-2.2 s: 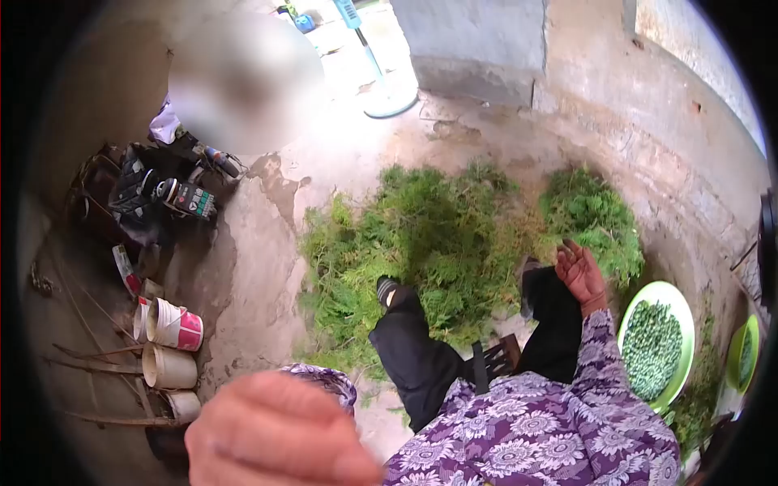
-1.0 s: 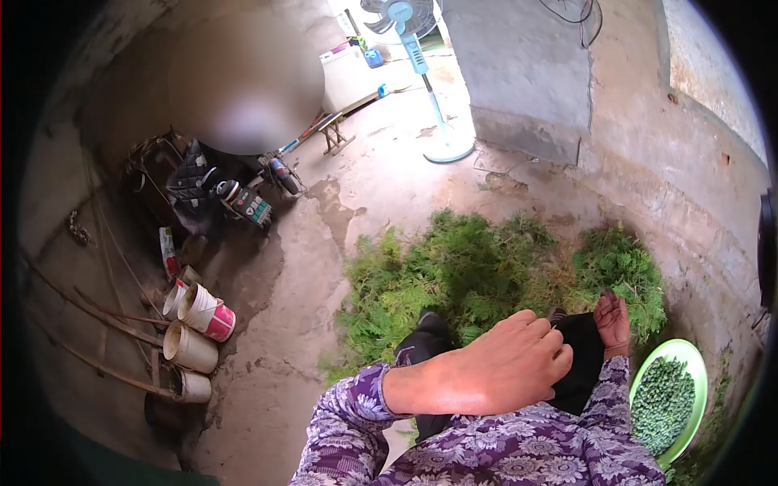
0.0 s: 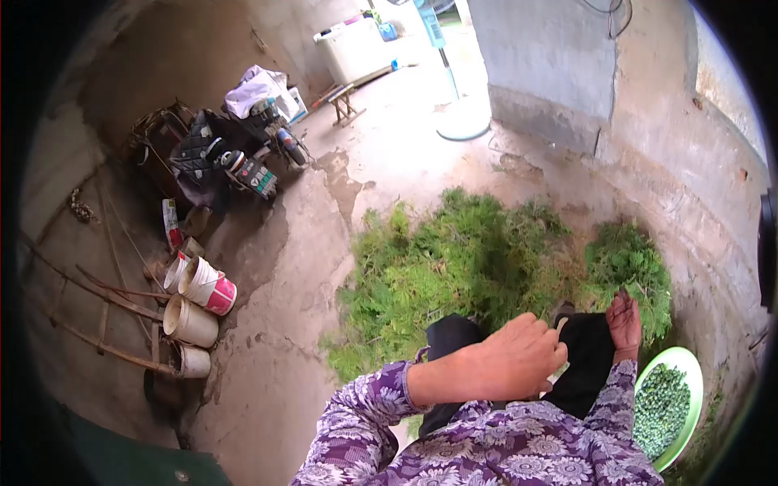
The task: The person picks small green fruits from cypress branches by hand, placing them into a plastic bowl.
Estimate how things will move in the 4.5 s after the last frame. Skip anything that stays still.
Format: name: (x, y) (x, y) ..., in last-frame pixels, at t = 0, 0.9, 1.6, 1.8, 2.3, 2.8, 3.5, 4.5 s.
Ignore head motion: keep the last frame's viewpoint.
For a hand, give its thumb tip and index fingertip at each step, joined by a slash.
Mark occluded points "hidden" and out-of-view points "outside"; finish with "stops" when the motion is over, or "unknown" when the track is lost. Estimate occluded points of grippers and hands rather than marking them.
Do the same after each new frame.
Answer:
small wooden folding stool: hidden (535, 379) (535, 381) (541, 382) (518, 388) (520, 395) (509, 396) (503, 380)
left hand: (545, 381)/(551, 354) (514, 352)/(518, 320) (499, 362)/(502, 331) (501, 369)/(509, 338) (508, 380)/(501, 358) (511, 390)/(505, 367) (510, 381)/(502, 360) (518, 352)/(514, 335)
right hand: (635, 300)/(624, 289) (538, 415)/(544, 407) (537, 396)/(545, 391) (544, 383)/(546, 383) (543, 378)/(543, 378) (539, 380)/(540, 377) (535, 380)/(535, 379) (525, 380)/(532, 376)

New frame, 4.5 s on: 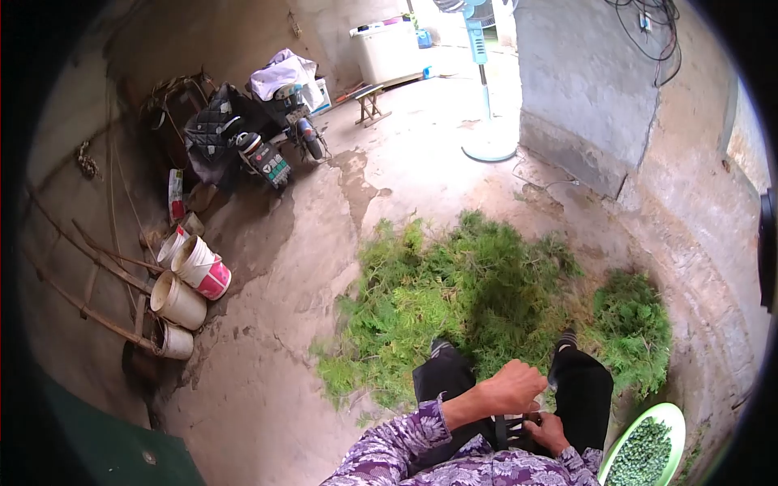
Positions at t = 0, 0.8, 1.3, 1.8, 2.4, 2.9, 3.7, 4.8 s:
small wooden folding stool: (513, 431) (514, 411) (496, 389) stops
forked leafy cypress branch: hidden hidden hidden hidden (489, 270) (507, 279) (503, 252) (485, 270)
left hand: (532, 405)/(531, 388) (495, 257)/(511, 261) (415, 249)/(434, 242) (415, 250)/(434, 242) (412, 250)/(430, 240) (410, 251)/(428, 242) unknown
right hand: (525, 425)/(532, 421) (526, 411)/(532, 409) (532, 356)/(536, 345) (508, 297)/(516, 271) (480, 304)/(499, 283) (500, 305)/(504, 296) (498, 277)/(500, 272) (470, 304)/(468, 302)

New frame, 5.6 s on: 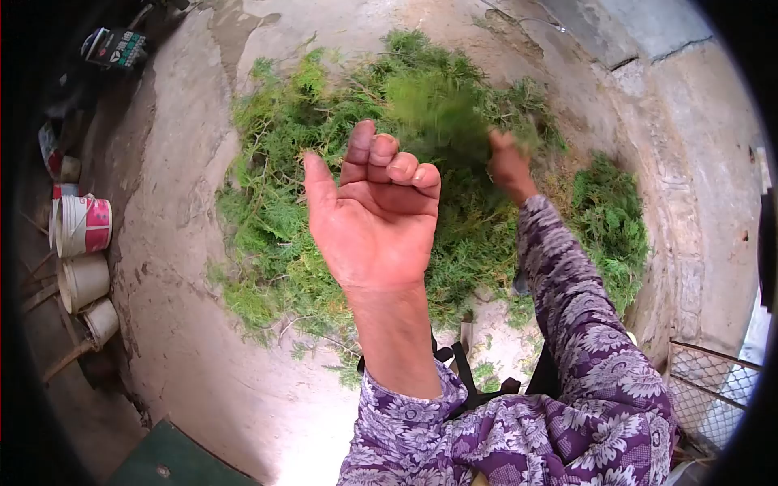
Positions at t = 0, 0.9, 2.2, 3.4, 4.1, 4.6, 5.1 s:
forked leafy cypress branch: (440, 112) (434, 143) (599, 207) (612, 183) (611, 177) (639, 177) (618, 188)
left hand: (310, 161)/(363, 131) (326, 153)/(387, 120) (525, 145)/(561, 162) (615, 311)/(596, 271) (606, 276)/(612, 253) (601, 243)/(606, 229) (548, 171)/(548, 162)
right hand: (494, 146)/(491, 134) (438, 211)/(462, 179) (576, 221)/(572, 222) (572, 199)/(566, 192) (591, 198)/(585, 190) (619, 201)/(606, 189) (617, 212)/(611, 199)

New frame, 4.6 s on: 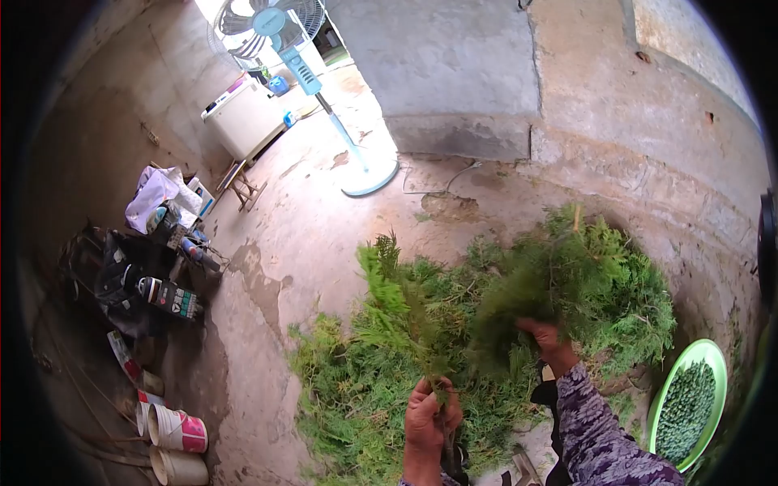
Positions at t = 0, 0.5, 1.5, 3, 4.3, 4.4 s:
forked leafy cypress branch: (504, 304) (495, 323) (473, 303) (452, 323) (508, 358) (521, 348)
left hand: (433, 392)/(443, 380) (395, 373)/(401, 365) (486, 363)/(465, 345) (438, 383)/(436, 351) (471, 404)/(477, 373) (480, 397)/(482, 364)
right hand: (523, 320)/(516, 315) (522, 331)/(518, 322) (477, 376)/(467, 361) (479, 386)/(471, 366) (517, 386)/(499, 366) (537, 368)/(521, 350)

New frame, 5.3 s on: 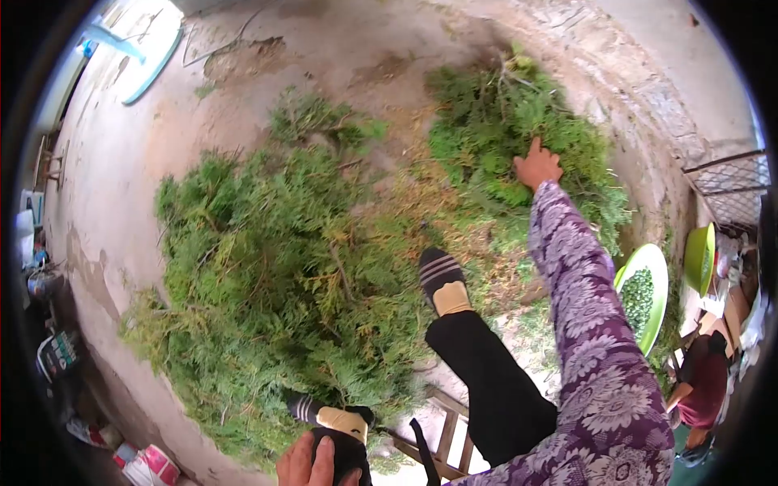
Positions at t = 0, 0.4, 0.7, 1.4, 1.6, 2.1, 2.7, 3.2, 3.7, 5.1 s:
small cypress sprig: (319, 122) (319, 122) (319, 122) (319, 122) (319, 122) (319, 122) (322, 118) (358, 203) hidden hidden
bunch of cypress branches: hidden hidden hidden hidden hidden hidden hidden (342, 271) (325, 258) (261, 342)
left hand: (348, 473)/(328, 439) (358, 485)/(339, 452) outside/(340, 452) outside/(330, 452) outside/(327, 450) (322, 473)/(299, 428) (304, 466)/(280, 422) outside/(351, 460) outside/(347, 446) outside
right hand: (518, 158)/(540, 142) (467, 134)/(476, 106) (352, 163)/(352, 133) (331, 137)/(341, 116) (316, 138)/(323, 116) (283, 151)/(285, 124) (311, 156)/(318, 148) (363, 254)/(358, 232) (307, 279)/(332, 222) (337, 345)/(336, 325)

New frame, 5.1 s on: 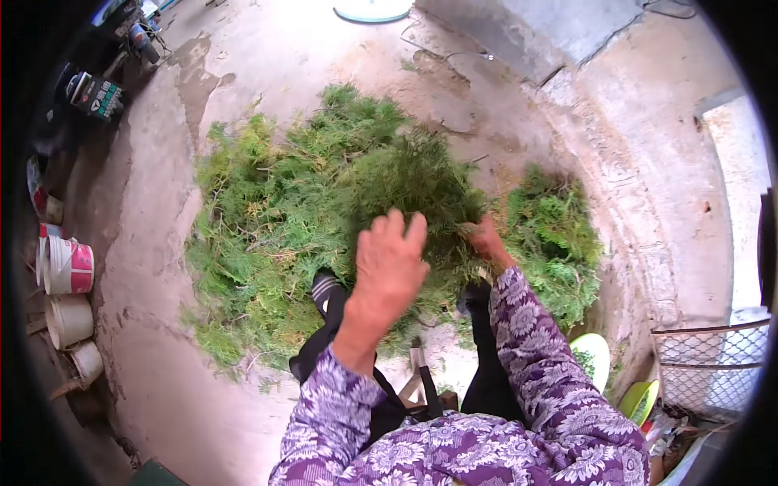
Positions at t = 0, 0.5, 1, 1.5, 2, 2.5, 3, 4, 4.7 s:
bunch of cypress branches: (416, 194) (489, 240) (526, 243) (488, 234) (467, 238) (455, 249) (444, 229) (466, 226) (469, 228)
left hand: (419, 267)/(417, 221) (446, 276)/(420, 193) (456, 287)/(436, 197) (405, 270)/(450, 246) (419, 249)/(442, 234) (400, 231)/(414, 229) (388, 232)/(401, 222) (440, 241)/(446, 237) (446, 238)/(456, 224)
right hand: (457, 223)/(459, 217) (516, 281)/(509, 270) (539, 299)/(532, 270) (493, 286)/(493, 234) (478, 302)/(481, 246) (630, 267)/(638, 244) (544, 256)/(535, 234) (473, 313)/(461, 292) (485, 288)/(482, 262)

